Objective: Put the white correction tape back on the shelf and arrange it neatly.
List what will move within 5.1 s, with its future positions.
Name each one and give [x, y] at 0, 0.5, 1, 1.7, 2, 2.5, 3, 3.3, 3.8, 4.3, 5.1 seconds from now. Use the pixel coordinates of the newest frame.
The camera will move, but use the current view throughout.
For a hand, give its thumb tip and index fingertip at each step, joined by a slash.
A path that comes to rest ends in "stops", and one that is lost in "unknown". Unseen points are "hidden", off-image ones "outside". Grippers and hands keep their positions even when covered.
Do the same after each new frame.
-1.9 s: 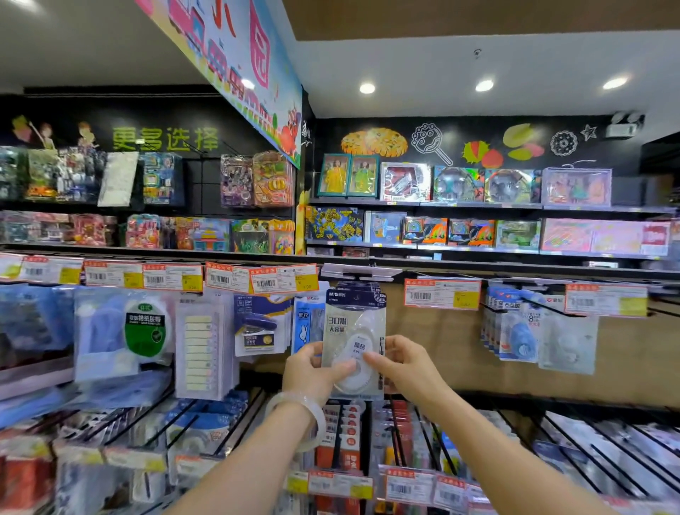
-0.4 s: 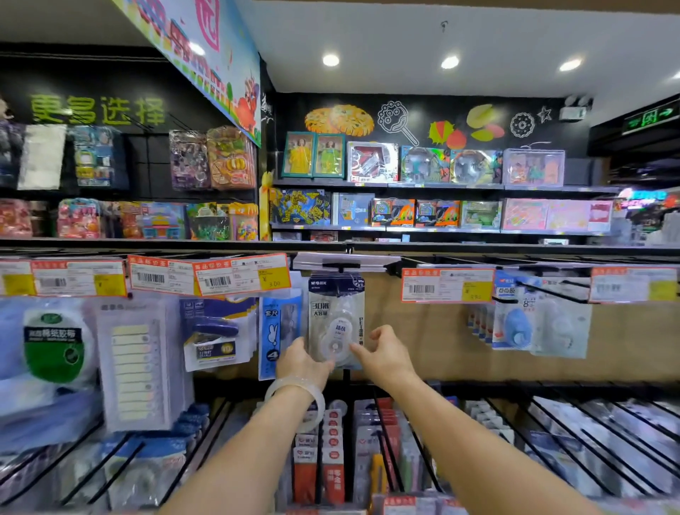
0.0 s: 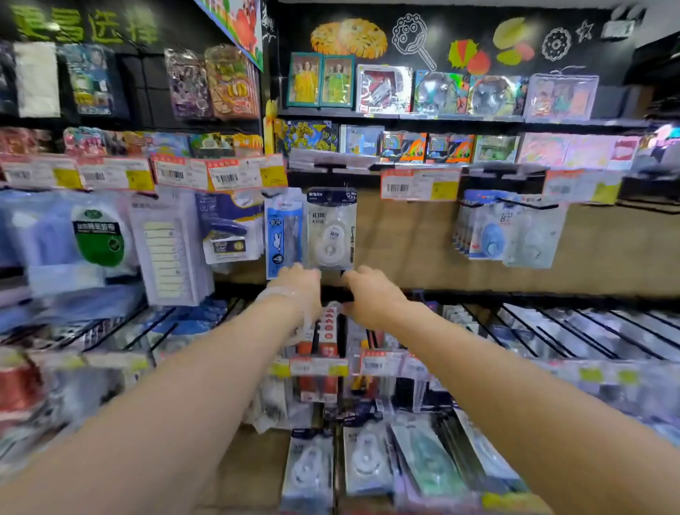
white correction tape pack: [368, 456] [368, 456] [368, 456] [361, 457] [363, 456] [363, 455] [363, 482] [370, 478] [372, 372] [347, 268] [319, 230]
white correction tape pack: [308, 465] [308, 465] [308, 465] [309, 467] [308, 466] [302, 482] [305, 497] [303, 481] [297, 369] [281, 282] [268, 274]
left hand: [318, 301]/[314, 278] [308, 444]/[299, 421] [307, 476]/[305, 463] [318, 467]/[293, 475] [319, 468]/[297, 473] [313, 479]/[291, 491] [314, 500]/[293, 512] [315, 490]/[294, 476] [316, 389]/[302, 369] [294, 298]/[279, 287] [279, 291]/[265, 277]
right hand: [341, 303]/[345, 282] [339, 431]/[341, 406] [357, 458]/[363, 441] [355, 459]/[386, 426] [355, 457]/[391, 437] [359, 460]/[385, 444] [361, 480]/[385, 462] [362, 473]/[389, 448] [363, 370]/[388, 347] [345, 280]/[370, 259] [337, 242]/[352, 230]

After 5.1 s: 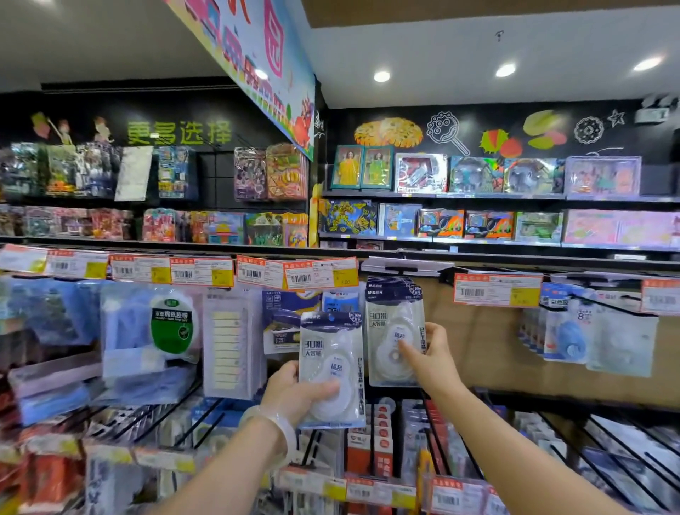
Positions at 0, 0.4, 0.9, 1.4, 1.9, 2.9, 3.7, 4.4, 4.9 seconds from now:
white correction tape pack: [395, 333] [388, 318] [397, 308] [397, 308] hidden hidden hidden hidden hidden
white correction tape pack: [331, 370] [344, 370] [359, 376] [397, 367] [391, 341] [390, 328] stops
left hand: [341, 389]/[325, 370] [350, 387]/[336, 369] [366, 395]/[350, 374] [399, 386]/[380, 370] [387, 357]/[367, 343] [385, 339]/[369, 330] [384, 427]/[376, 388] outside outside
right hand: [401, 335]/[415, 321] [398, 325]/[412, 319] [400, 337]/[411, 345] [403, 371]/[413, 370] [396, 343]/[406, 344] [395, 326]/[414, 328] [415, 415]/[416, 387] outside outside

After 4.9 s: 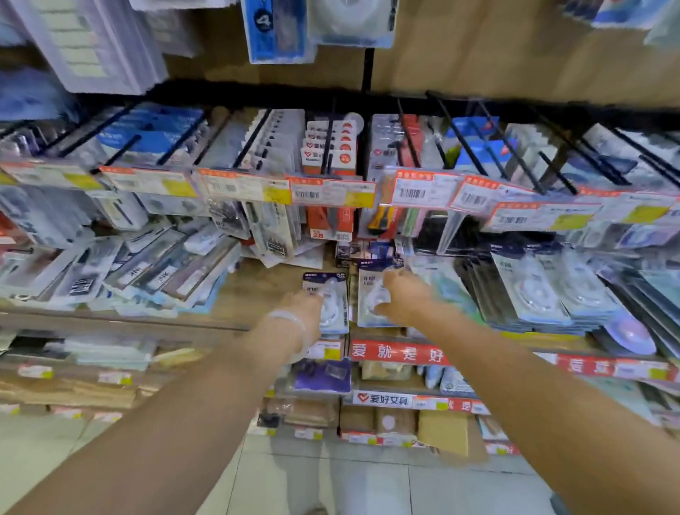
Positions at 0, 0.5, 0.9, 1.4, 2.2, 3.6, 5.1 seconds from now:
white correction tape pack: [377, 297] [380, 293] [381, 292] [392, 285] [385, 311] outside outside
white correction tape pack: [327, 303] [326, 298] [324, 298] [320, 310] [305, 317] outside [332, 31]
left hand: [312, 325]/[313, 303] [330, 304]/[305, 293] [331, 310]/[309, 309] [320, 307]/[300, 314] [312, 351]/[301, 324] [226, 17]/outside [324, 69]/[306, 32]
right hand: [376, 305]/[388, 281] [371, 295]/[408, 265] [372, 295]/[407, 287] [385, 285]/[412, 277] [377, 322]/[398, 304] outside [332, 40]/[367, 31]

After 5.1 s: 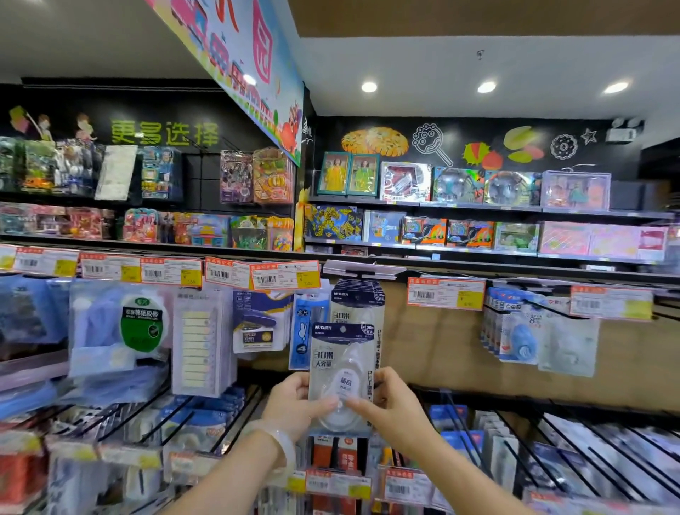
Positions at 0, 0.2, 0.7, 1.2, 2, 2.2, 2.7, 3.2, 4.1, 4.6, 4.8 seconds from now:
white correction tape pack: [342, 378] [347, 359] [354, 342] [356, 340] [354, 331] stops
left hand: [337, 405]/[328, 383] [342, 386]/[329, 362] [351, 360]/[337, 343] [354, 355]/[337, 337] [347, 379]/[322, 347] [340, 406]/[331, 370] outside/[330, 507] outside outside outside outside
right hand: [342, 395]/[361, 386] [348, 378]/[365, 365] [358, 359]/[370, 342] [361, 353]/[379, 342] [365, 372]/[385, 352] [366, 401]/[378, 375] outside outside outside outside outside

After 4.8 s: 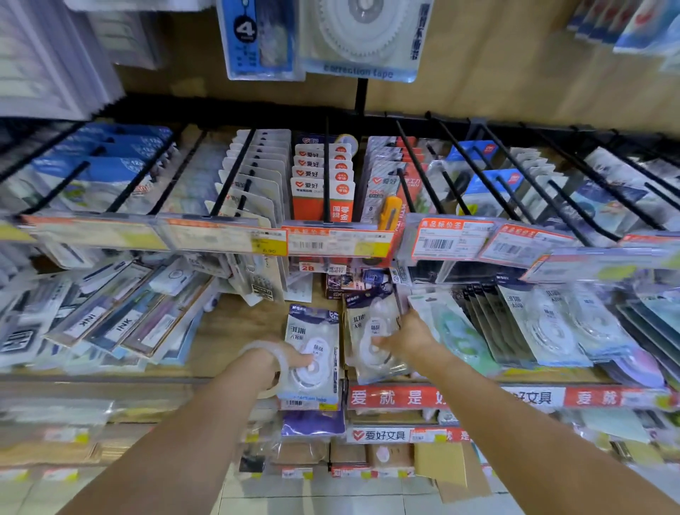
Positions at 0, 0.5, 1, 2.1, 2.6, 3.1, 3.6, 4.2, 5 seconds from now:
white correction tape pack: [375, 333] [378, 363] [391, 354] outside outside outside outside hidden hidden
white correction tape pack: [311, 354] [306, 374] [263, 367] outside outside outside [319, 8] outside outside
left hand: [309, 343]/[285, 346] [315, 393]/[291, 380] [273, 413]/[262, 375] outside outside [217, 10]/outside [315, 37]/[301, 8] outside outside
right hand: [369, 340]/[397, 317] [374, 374]/[389, 354] [382, 380]/[407, 341] outside outside outside outside outside outside

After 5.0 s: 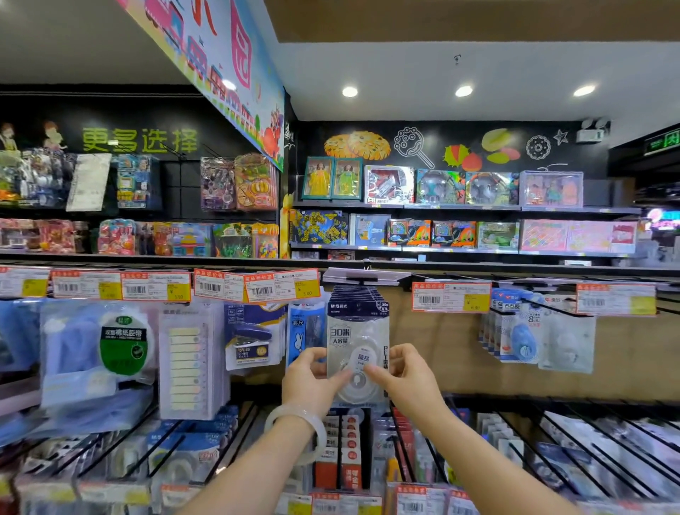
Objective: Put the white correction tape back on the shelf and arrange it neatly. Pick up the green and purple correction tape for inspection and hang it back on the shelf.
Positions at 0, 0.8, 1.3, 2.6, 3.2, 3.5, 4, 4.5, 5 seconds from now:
white correction tape pack: [357, 354] [352, 367] stops
left hand: [353, 368]/[335, 351] [350, 421]/[315, 402] outside outside outside outside outside outside outside
right hand: [364, 361]/[381, 355] [390, 419]/[406, 388] outside outside outside outside outside outside outside

